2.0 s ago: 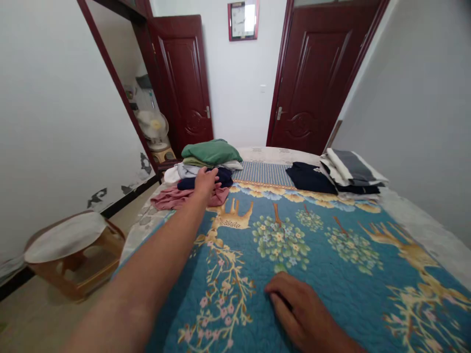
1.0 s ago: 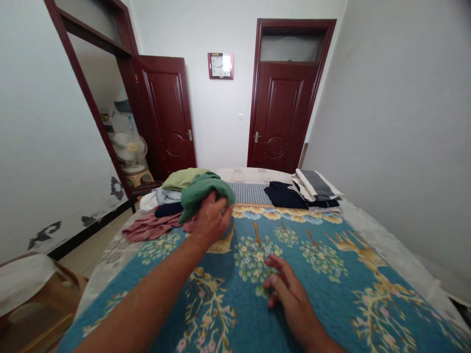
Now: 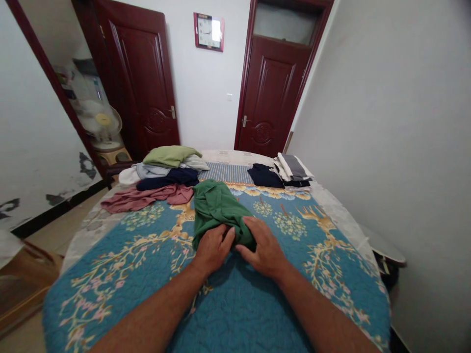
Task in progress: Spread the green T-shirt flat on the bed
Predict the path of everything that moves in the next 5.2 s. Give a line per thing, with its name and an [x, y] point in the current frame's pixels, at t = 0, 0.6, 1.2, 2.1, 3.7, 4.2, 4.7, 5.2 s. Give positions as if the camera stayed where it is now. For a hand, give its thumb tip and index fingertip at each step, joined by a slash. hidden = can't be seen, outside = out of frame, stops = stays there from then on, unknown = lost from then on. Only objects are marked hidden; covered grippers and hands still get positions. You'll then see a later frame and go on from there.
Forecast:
green T-shirt: [220, 211] [246, 214] [240, 225] [245, 215] [252, 214] [254, 222] [246, 210] [241, 209]
left hand: [233, 228]/[233, 238] [221, 237]/[218, 241] [205, 218]/[200, 216] [195, 215]/[191, 207] [236, 245]/[248, 247] [233, 247]/[241, 234] [183, 200]/[186, 195] [226, 219]/[220, 213]
right hand: [247, 240]/[245, 220] [302, 211]/[300, 211] [307, 210]/[307, 205] [312, 209]/[318, 197] [325, 209]/[320, 208] [336, 210]/[336, 212] [316, 206]/[309, 208] [291, 213]/[284, 215]

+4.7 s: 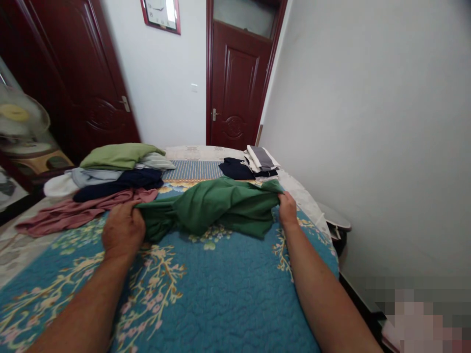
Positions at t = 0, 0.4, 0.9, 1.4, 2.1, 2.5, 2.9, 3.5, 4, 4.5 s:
green T-shirt: [215, 208] [210, 208] [188, 222] [198, 223] [198, 222] [197, 228] [199, 224] [201, 221] [203, 219] [207, 218]
left hand: [138, 208]/[143, 202] [194, 221]/[187, 215] [96, 215]/[96, 216] unknown
right hand: [280, 194]/[275, 197] [259, 205]/[253, 207] [216, 264]/[222, 263] [204, 275]/[209, 273] [207, 255]/[207, 251] [221, 273]/[214, 273] [237, 234]/[230, 227] [239, 216]/[246, 219] [252, 204]/[254, 208] [263, 197]/[262, 202]

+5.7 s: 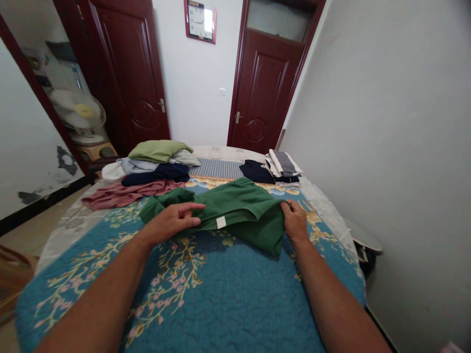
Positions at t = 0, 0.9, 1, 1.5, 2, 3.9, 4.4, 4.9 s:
green T-shirt: [227, 214] [227, 214] [226, 215] [220, 212] [218, 213] [181, 210] [182, 210] [200, 214]
left hand: [200, 223]/[205, 210] [202, 211]/[200, 219] [204, 216]/[201, 223] [239, 234]/[239, 220] [252, 234]/[249, 227] [126, 198]/[136, 198] unknown
right hand: [281, 202]/[279, 204] [279, 203]/[278, 205] [280, 203]/[278, 204] [274, 205]/[269, 210] [265, 209]/[259, 216] [214, 205]/[215, 194] [227, 194]/[226, 190] [252, 201]/[248, 200]

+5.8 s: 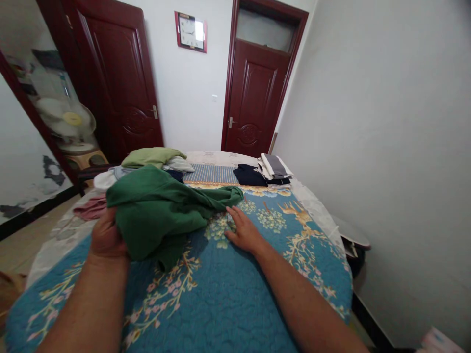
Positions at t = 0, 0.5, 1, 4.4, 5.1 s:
green T-shirt: [162, 210] [158, 218] [196, 209] [224, 209] [224, 214]
left hand: [129, 198]/[139, 193] [111, 201]/[130, 195] [146, 196]/[160, 192] [189, 157]/[189, 146] [163, 217]/[160, 220]
right hand: [227, 230]/[228, 205] [231, 200]/[227, 200] [272, 197]/[276, 187] unknown

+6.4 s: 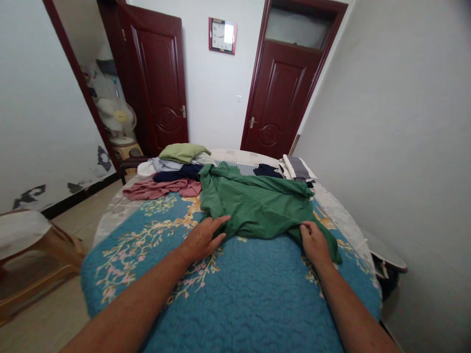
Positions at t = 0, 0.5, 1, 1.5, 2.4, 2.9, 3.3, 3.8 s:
green T-shirt: [256, 204] [244, 202] [258, 208] stops
left hand: [224, 235]/[231, 218] [183, 202]/[180, 191] [231, 235]/[242, 229] [226, 233]/[239, 219] [223, 204]/[225, 199] [217, 200]/[218, 200] [217, 202]/[218, 203] [217, 197]/[220, 195]
right hand: [301, 226]/[300, 224] [312, 228]/[309, 221] [289, 231]/[283, 229] stops

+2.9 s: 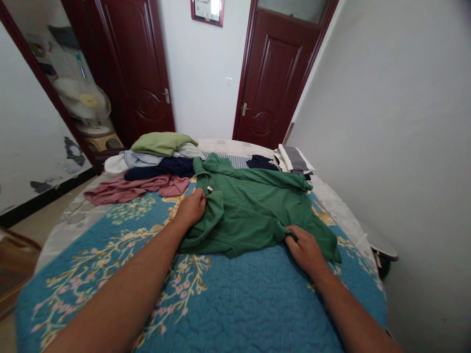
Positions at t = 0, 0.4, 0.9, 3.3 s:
green T-shirt: [250, 207] [250, 207] [251, 207] [230, 206]
left hand: [204, 200]/[205, 200] [204, 203]/[206, 203] [204, 197]/[208, 193] [183, 161]/[179, 160]
right hand: [287, 235]/[281, 235] [288, 235]/[281, 235] [288, 234]/[281, 235] [286, 180]/[287, 177]

